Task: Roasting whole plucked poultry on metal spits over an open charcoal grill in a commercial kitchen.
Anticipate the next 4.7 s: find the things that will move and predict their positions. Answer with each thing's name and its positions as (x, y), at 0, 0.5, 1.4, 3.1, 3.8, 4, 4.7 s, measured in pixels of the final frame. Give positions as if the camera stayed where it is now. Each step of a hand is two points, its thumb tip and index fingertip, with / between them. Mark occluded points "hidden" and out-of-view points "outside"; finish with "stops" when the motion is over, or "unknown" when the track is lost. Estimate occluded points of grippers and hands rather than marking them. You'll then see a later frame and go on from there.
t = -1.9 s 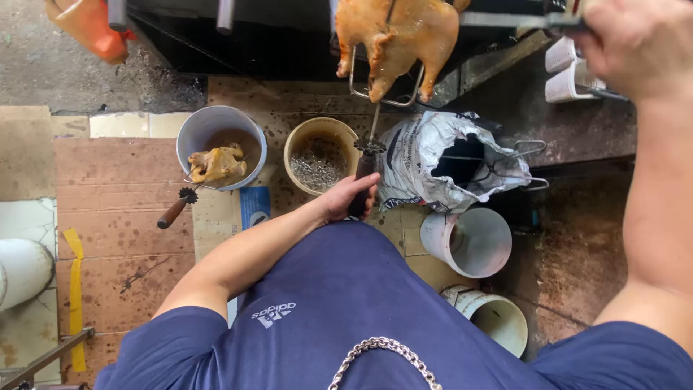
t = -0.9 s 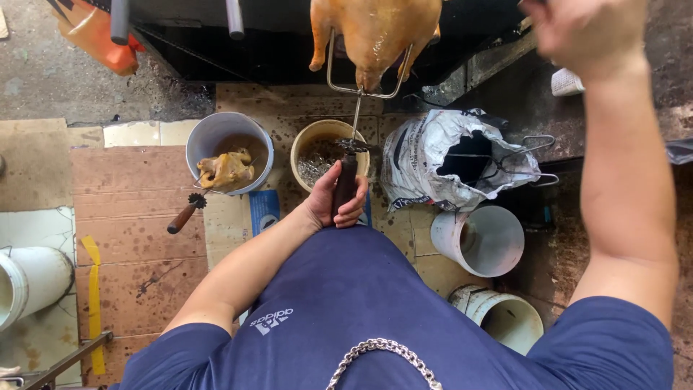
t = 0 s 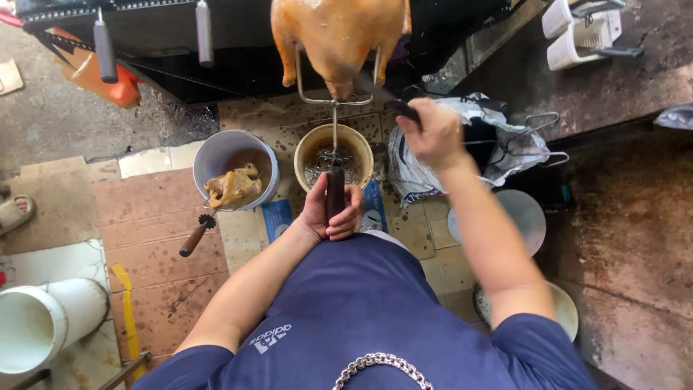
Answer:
dark-handled spit with pale duck: (336, 184) (335, 183) (322, 171) outside outside stops
long black-handled knife: (384, 97) (534, 73) (603, 41) stops
left hand: (320, 172)/(353, 205) (314, 172)/(352, 199) (299, 171)/(330, 172) (305, 307)/(304, 308) (275, 241)/(275, 245) (286, 262)/(286, 265) (299, 309)/(302, 317)
right hand: (400, 114)/(408, 114) (540, 123)/(546, 132) (309, 189)/(313, 183) outside (441, 90)/(441, 100) (413, 105)/(413, 106) (379, 27)/(391, 8)

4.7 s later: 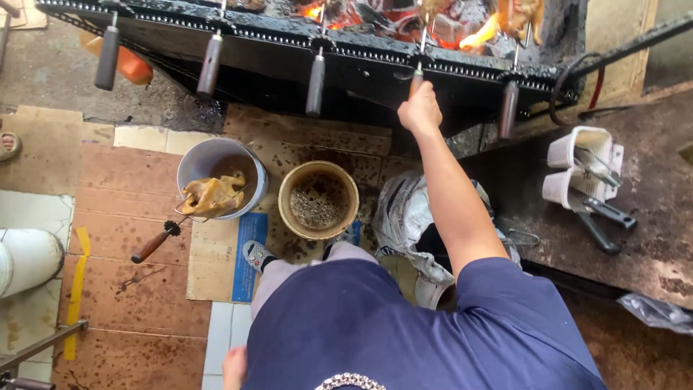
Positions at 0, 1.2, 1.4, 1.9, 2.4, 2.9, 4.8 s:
orange-handled spit with pale duck: (417, 85) (281, 380) (297, 327) (282, 279) (285, 284) (277, 286) (271, 282)
left hand: (245, 337)/(246, 344) (190, 238)/(190, 235) (261, 267)/(276, 270) (298, 292)/(302, 287) (298, 304)/(295, 301) (290, 306)/(287, 301) (279, 305)/(281, 300)
right hand: (406, 102)/(424, 88) outside/(268, 383) (276, 332)/(287, 329) (381, 275)/(384, 267) (608, 222)/(616, 213) unknown

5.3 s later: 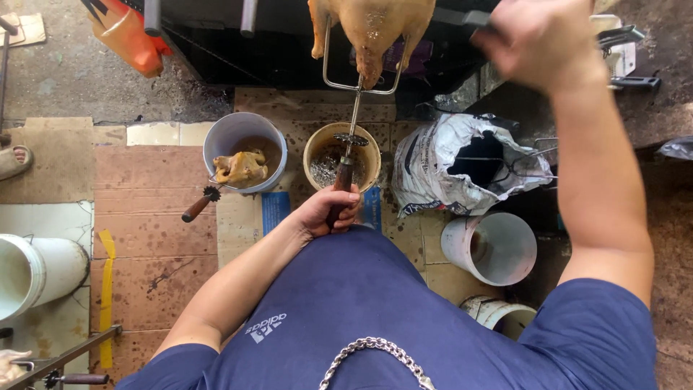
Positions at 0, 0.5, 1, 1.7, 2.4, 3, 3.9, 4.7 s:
orange-handled spit with pale duck: (343, 179) (353, 182) (358, 181) (368, 179) (379, 165) (415, 162) (437, 156) (418, 221)
long black-handled knife: (460, 18) (439, 63) (461, 58) (506, 42) (411, 103) (614, 88) (620, 95) (620, 95)
left hand: (354, 197)/(353, 196) (356, 199)/(356, 199) (358, 197)/(357, 201) (359, 197)/(357, 203) (357, 193)/(354, 200) (367, 192)/(364, 195) (360, 166)/(365, 158) (341, 31)/(345, 44)
right hand: (486, 33)/(507, 28) (480, 85)/(498, 85) (501, 90)/(521, 92) (497, 50)/(513, 51) (406, 140)/(401, 153) (629, 110)/(636, 111) (379, 190)/(379, 183) (412, 235)/(420, 238)

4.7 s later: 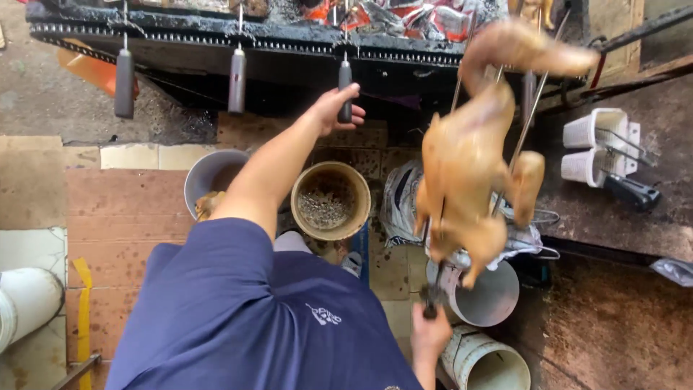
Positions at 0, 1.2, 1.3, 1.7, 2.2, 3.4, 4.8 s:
orange-handled spit with pale duck: (430, 309) (352, 81) (356, 92) (373, 96) stops
black-handled spit with meat pieces: (344, 91) (153, 161) (173, 156) (330, 193) (377, 300) (441, 244) (444, 83)
left hand: (353, 83)/(354, 89) (184, 177)/(176, 177) (203, 173)/(192, 167) (343, 215)/(337, 208) (384, 306)/(375, 293) (359, 230)/(360, 229) (300, 350)/(294, 347)
right hand: (418, 305)/(425, 305) (351, 81)/(350, 88) (343, 105)/(346, 105) (372, 278)/(375, 277) (434, 294)/(435, 295) (421, 250)/(423, 252) (447, 74)/(439, 80)

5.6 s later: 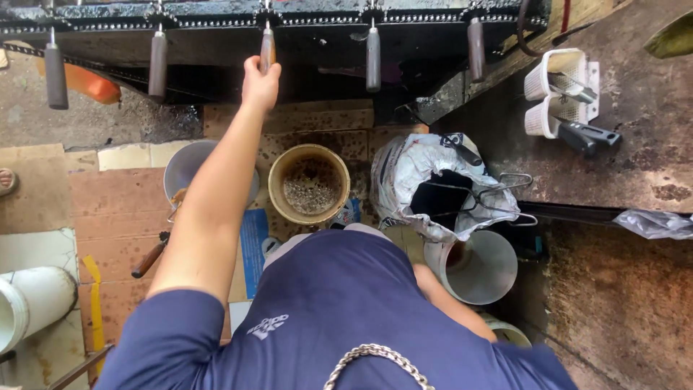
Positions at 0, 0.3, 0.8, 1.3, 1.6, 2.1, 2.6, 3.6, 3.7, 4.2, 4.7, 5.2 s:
dark-handled spit with pale duck: (476, 49) (476, 49) (476, 49) (476, 49) (476, 49) (476, 49) (466, 31) (462, 35) (440, 50) (250, 161) (143, 87) (151, 75)
orange-handled spit with pale duck: (267, 52) (266, 58) (266, 72) stops
dark-handled spit with browned duck: (158, 65) (158, 65) (158, 65) (158, 65) (158, 65) (158, 65) (158, 65) (158, 65) (158, 65) (121, 53) outside outside
left hand: (275, 63)/(258, 57) (280, 81)/(272, 78) (261, 250)/(263, 250) (269, 278)/(266, 278) (257, 256)/(258, 258) (279, 229)/(280, 228) (255, 264)/(254, 264) (218, 263)/(222, 269) (195, 205)/(188, 202) (142, 68)/(137, 70) outside outside
right hand: (402, 270)/(404, 274) (413, 285)/(414, 286) (407, 221)/(407, 225) (387, 219)/(387, 221) (404, 224)/(402, 223) (398, 182)/(398, 184) (453, 62)/(472, 31) (447, 42)/(453, 45) (431, 53)/(436, 56) (248, 175)/(259, 172) (144, 99)/(154, 96) (161, 82)/(168, 94)

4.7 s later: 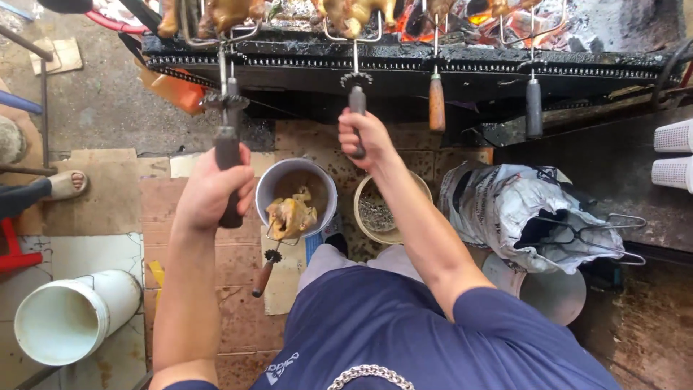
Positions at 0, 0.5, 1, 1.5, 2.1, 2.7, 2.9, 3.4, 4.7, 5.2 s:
dark-handled spit with pale duck: (357, 108) (337, 92) (341, 100) stops
orange-handled spit with pale duck: (436, 102) (436, 102) (436, 102) (436, 102) (436, 102) (436, 102) (436, 102) (436, 102) (415, 84) (300, 236)
dark-handled spit with browned duck: (227, 154) (254, 181) (407, 255) (436, 348) (501, 323) (483, 278) (484, 275) (487, 288) (491, 284) (426, 104)
left hand: (252, 169)/(246, 164) (276, 195)/(268, 185) (420, 270)/(419, 253) (447, 358)/(442, 342) (510, 339)/(525, 324) (342, 260)/(335, 259) (313, 263)/(311, 266) (344, 224)/(341, 222) (423, 89)/(408, 100) (315, 238)/(310, 235)
right hand: (343, 117)/(348, 115) (335, 97)/(333, 107) (433, 283)/(436, 290) (467, 340)/(469, 343) (494, 353)/(479, 339) (463, 290)/(471, 286) (465, 285)/(474, 281) (465, 290)/(474, 292) (474, 288)/(482, 288) (420, 98)/(424, 101)

